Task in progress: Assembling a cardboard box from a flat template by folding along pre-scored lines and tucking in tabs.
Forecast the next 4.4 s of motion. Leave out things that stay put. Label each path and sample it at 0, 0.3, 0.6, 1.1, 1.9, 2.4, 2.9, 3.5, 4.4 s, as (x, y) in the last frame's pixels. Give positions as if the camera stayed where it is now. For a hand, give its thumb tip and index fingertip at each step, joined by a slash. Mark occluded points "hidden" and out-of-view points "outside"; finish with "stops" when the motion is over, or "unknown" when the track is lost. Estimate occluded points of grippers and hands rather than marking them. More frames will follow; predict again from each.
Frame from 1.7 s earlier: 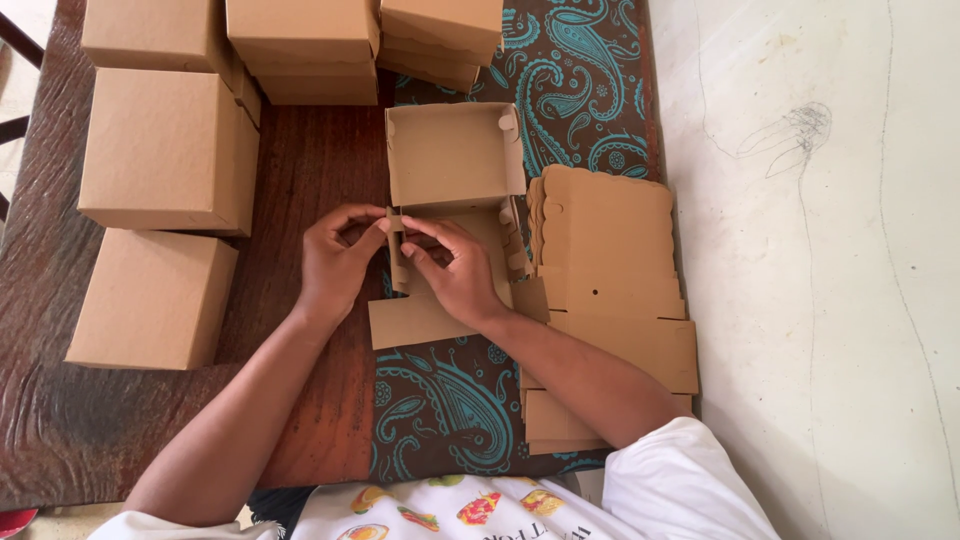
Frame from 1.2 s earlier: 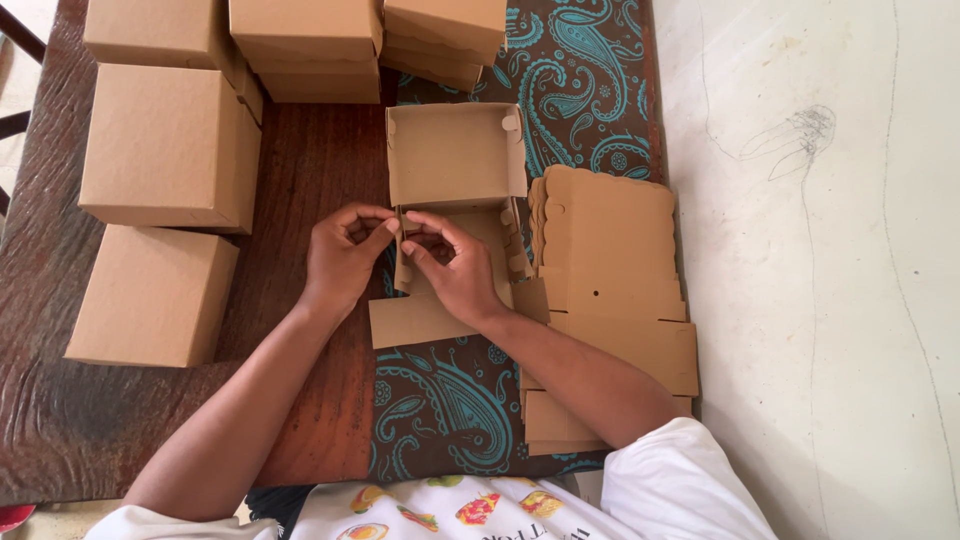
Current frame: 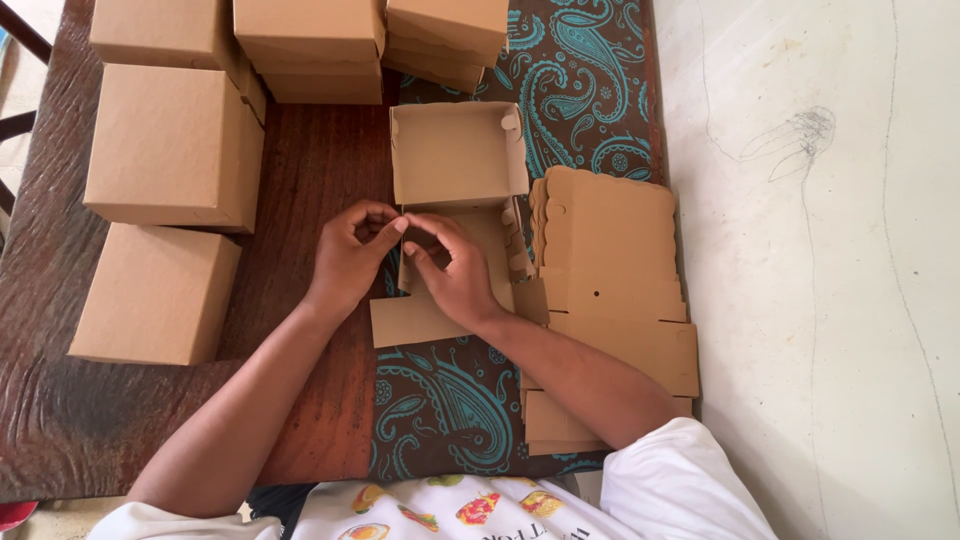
left hand: (402, 218)/(399, 217) (397, 217)/(396, 219) (402, 221)/(397, 220) (400, 244)/(398, 224) (527, 322)/(524, 305) (518, 327)/(525, 311) (528, 296)/(529, 269) (519, 273)/(524, 242) (519, 276)/(522, 246)
right hand: (407, 243)/(407, 210) (406, 255)/(409, 215) (397, 265)/(402, 228) (484, 273)/(471, 249) (529, 261)/(525, 244) (531, 251)/(524, 244) (532, 265)/(520, 245) (527, 266)/(524, 240) (525, 271)/(524, 248)

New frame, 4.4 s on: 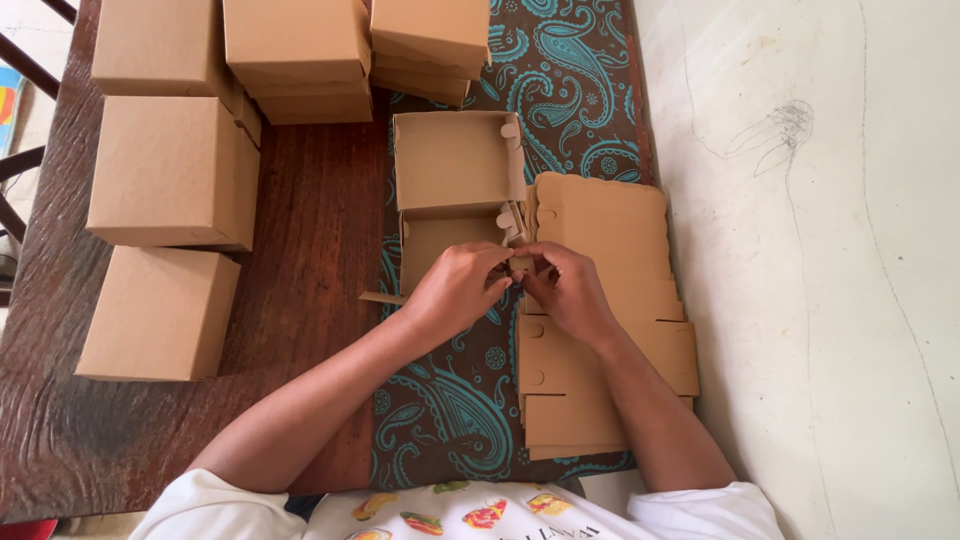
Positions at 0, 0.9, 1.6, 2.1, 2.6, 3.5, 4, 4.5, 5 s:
left hand: (508, 281)/(511, 252) (506, 281)/(513, 257) (507, 284)/(513, 269) (507, 284)/(514, 264) (511, 284)/(512, 264) (411, 283)/(395, 295) (413, 290)/(404, 285) (408, 269)/(402, 275) (413, 254)/(412, 271)
right hand: (516, 276)/(514, 255) (531, 263)/(525, 251) (529, 268)/(535, 252) (522, 270)/(528, 254) (518, 269)/(526, 257) (517, 262)/(525, 247) (405, 316)/(432, 326) (445, 298)/(460, 314) (436, 291)/(426, 272)

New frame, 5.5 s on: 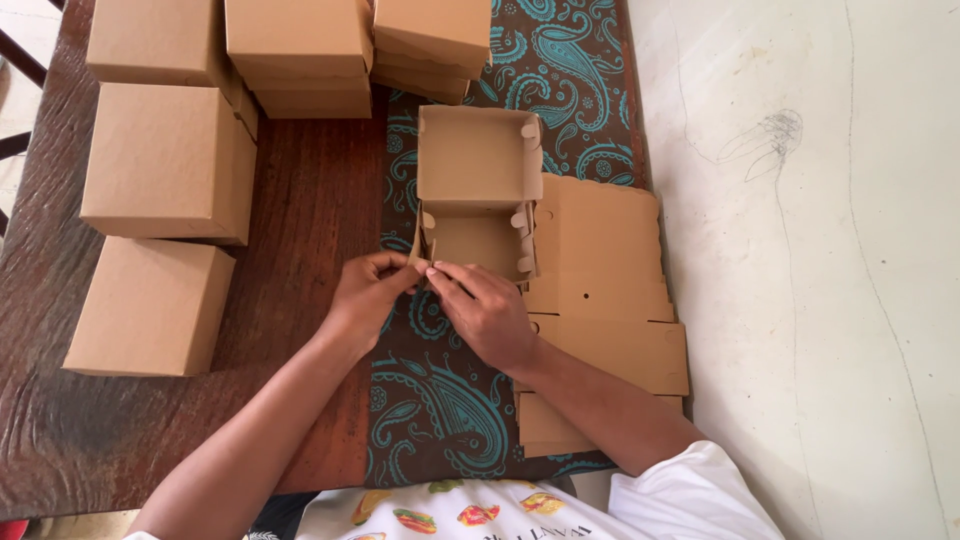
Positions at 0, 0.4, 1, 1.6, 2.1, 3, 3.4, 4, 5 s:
brown cardboard box with scalloped lid: (478, 201) (474, 205) (469, 211) (468, 210) (466, 209) (457, 221) (454, 226) (469, 213) (464, 211)
left hand: (424, 264)/(426, 269) (411, 270)/(416, 270) (435, 296)/(427, 294) (431, 293)/(425, 296) (428, 277)/(417, 289) (395, 274)/(385, 287) (403, 236)/(374, 196) (399, 209)/(410, 167) (415, 246)/(423, 204)
right hand: (437, 284)/(428, 271) (452, 284)/(442, 274) (440, 297)/(432, 282) (446, 317)/(439, 305) (439, 326)/(423, 297) (520, 209)/(521, 177) (519, 227)/(526, 178) (528, 212)/(523, 184) (524, 245)/(517, 210)

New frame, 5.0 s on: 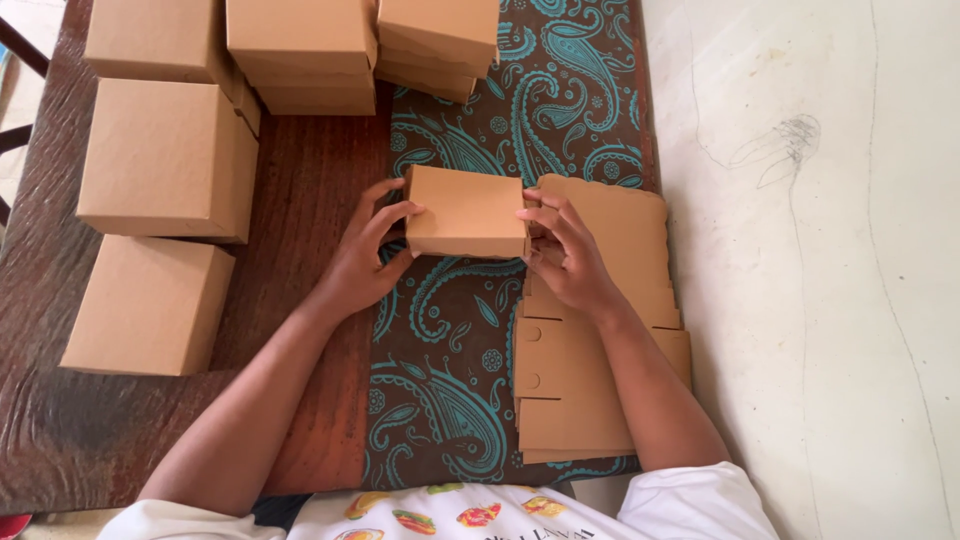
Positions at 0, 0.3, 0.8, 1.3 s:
left hand: (415, 248)/(423, 206) (416, 251)/(428, 209) (412, 254)/(428, 214) (431, 265)/(428, 211)

